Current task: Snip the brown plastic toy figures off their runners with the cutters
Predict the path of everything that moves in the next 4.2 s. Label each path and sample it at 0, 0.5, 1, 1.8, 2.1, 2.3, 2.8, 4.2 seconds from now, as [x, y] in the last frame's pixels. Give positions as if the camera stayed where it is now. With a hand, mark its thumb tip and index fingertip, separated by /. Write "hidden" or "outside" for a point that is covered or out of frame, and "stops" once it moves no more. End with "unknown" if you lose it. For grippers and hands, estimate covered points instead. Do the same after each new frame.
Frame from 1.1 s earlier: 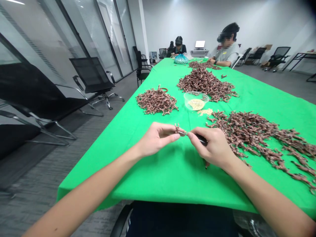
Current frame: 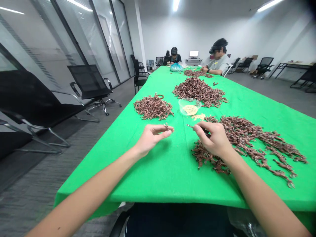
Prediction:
black-handled cutters: [201, 130] [190, 139] [184, 140] [186, 136] [185, 137] [183, 138] [183, 139] [189, 135]
brown plastic toy figure: [166, 128] [172, 131] [169, 132] [169, 130] [170, 132] [169, 131] [169, 133] [171, 136]
left hand: [172, 133]/[174, 130] [176, 138]/[180, 134] [175, 139]/[177, 133] [174, 139]/[173, 133] [174, 138]/[171, 131] [174, 137]/[172, 131] [176, 140]/[173, 133] [174, 136]/[175, 132]
right hand: [194, 129]/[194, 134] [185, 138]/[185, 138] [181, 142]/[180, 138] [184, 140]/[183, 135] [182, 139]/[183, 136] [179, 140]/[183, 135] [178, 140]/[183, 136] [185, 136]/[187, 133]

